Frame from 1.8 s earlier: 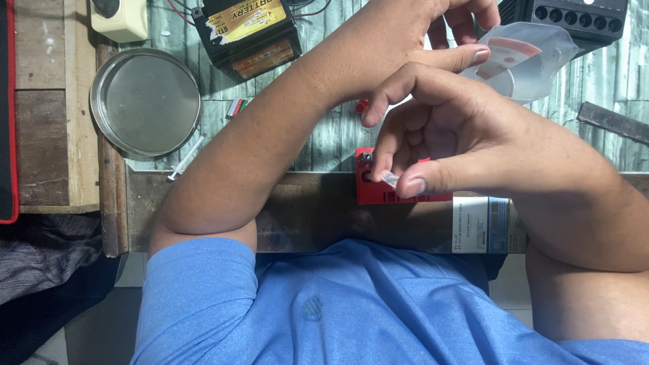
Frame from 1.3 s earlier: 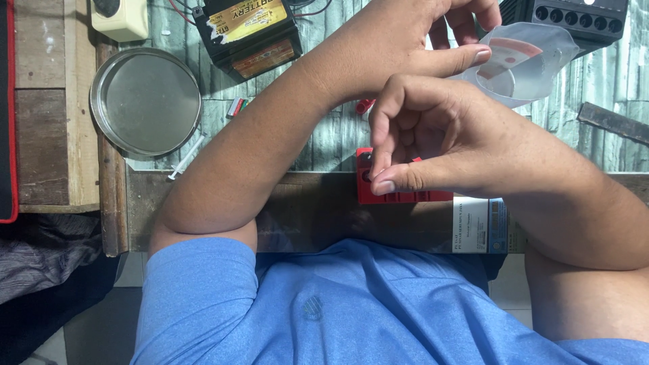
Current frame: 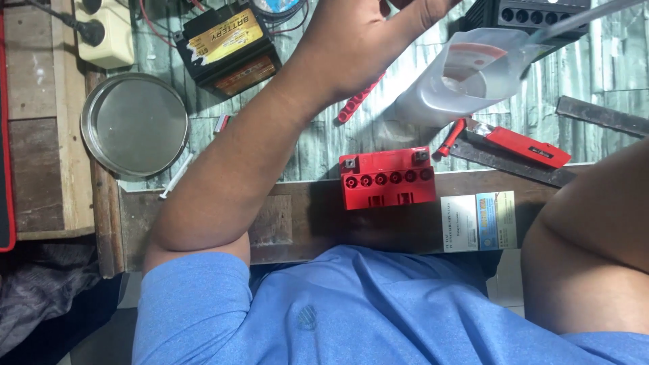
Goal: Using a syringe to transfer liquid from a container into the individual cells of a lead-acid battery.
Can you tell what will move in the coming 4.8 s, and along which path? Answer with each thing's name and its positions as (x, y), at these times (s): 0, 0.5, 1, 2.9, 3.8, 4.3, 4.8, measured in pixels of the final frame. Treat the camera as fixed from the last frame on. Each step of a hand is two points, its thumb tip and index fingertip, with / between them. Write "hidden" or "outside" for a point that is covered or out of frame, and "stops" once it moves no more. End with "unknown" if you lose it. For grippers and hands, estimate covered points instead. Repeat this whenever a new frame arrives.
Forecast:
clear plastic syringe with white plunger: hidden (500, 32) (501, 35) (499, 35) (499, 36) (495, 40) (488, 35)

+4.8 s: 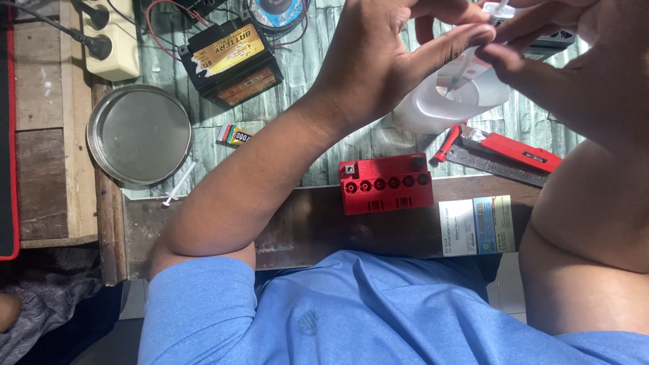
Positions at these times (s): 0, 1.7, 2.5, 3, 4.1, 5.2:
clear plastic syringe with white plunger: (475, 49) (375, 170) (348, 189) (359, 186) (347, 184) (422, 159)
left hand: (487, 33)/(468, 27) (424, 18)/(446, 32) (319, 163)/(349, 166) (357, 195)/(360, 184) (355, 193)/(358, 179) (406, 168)/(419, 141)
right hand: (480, 55)/(509, 25) (408, 130)/(381, 164) (349, 189)/(351, 173) (391, 196)/(385, 170) (362, 198)/(353, 182) (467, 184)/(452, 150)

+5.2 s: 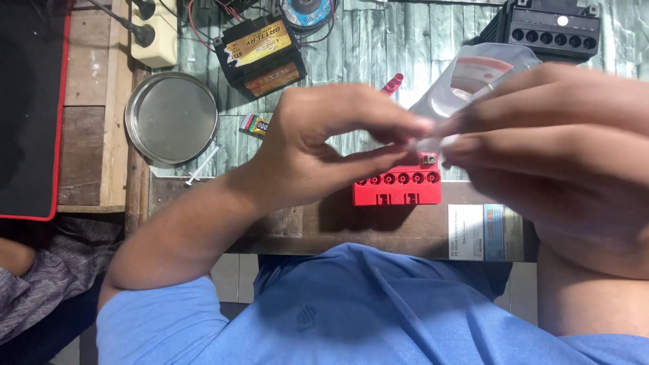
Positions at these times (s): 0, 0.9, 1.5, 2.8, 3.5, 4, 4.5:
clear plastic syringe with white plunger: (426, 145) (490, 47) (497, 49) (504, 54) (507, 53) (592, 118) (520, 196)
left hand: (411, 155)/(423, 127) (496, 61)/(503, 37) (502, 67)/(498, 53) (497, 74)/(495, 61) (503, 70)/(496, 63) (573, 106)/(595, 88) (486, 185)/(490, 175)
right hand: (466, 169)/(454, 138) (489, 41)/(501, 37) (504, 45)/(521, 32) (542, 21)/(580, 14) (549, 18)/(597, 12) outside (578, 232)/(590, 199)

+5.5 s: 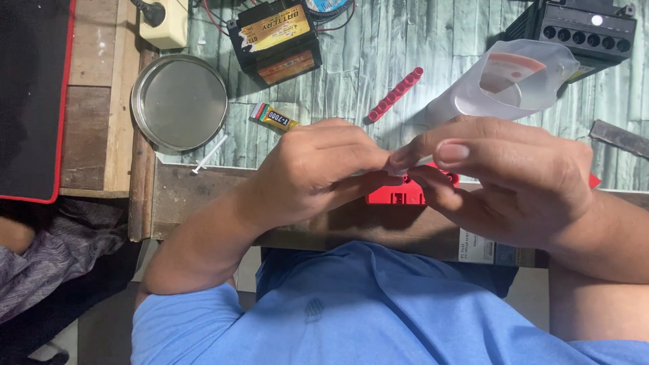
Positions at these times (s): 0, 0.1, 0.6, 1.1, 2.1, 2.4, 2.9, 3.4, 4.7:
clear plastic syringe with white plunger: (396, 169) (393, 170) (394, 170) (393, 169) (383, 170) (381, 171) (382, 169) (387, 170) (554, 38)
left hand: (390, 184)/(394, 163) (388, 184)/(393, 162) (390, 184)/(389, 165) (390, 183)/(387, 167) (383, 178)/(379, 167) (387, 182)/(386, 169) (389, 185)/(388, 168) (394, 184)/(395, 168) (555, 58)/(548, 44)
right hand: (430, 182)/(449, 150) (422, 181)/(439, 151) (420, 187)/(433, 155) (427, 183)/(435, 156) (413, 193)/(394, 168) (421, 198)/(396, 171) (426, 198)/(397, 170) (435, 185)/(397, 166) (546, 57)/(569, 14)

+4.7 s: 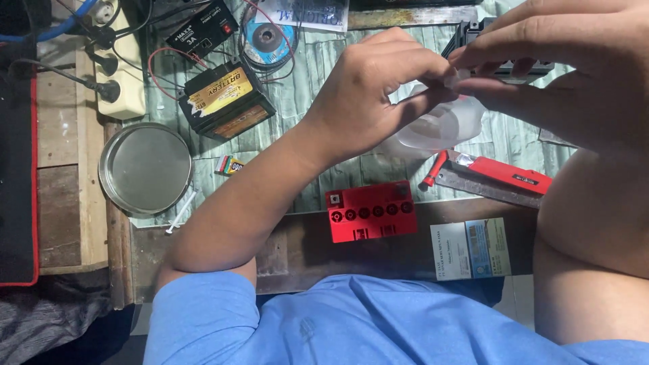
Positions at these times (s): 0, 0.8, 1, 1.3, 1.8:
right hand: (451, 98)/(459, 61) (465, 75)/(495, 57) (475, 64)/(507, 65) (518, 44)/(502, 45) (510, 36)/(506, 44)

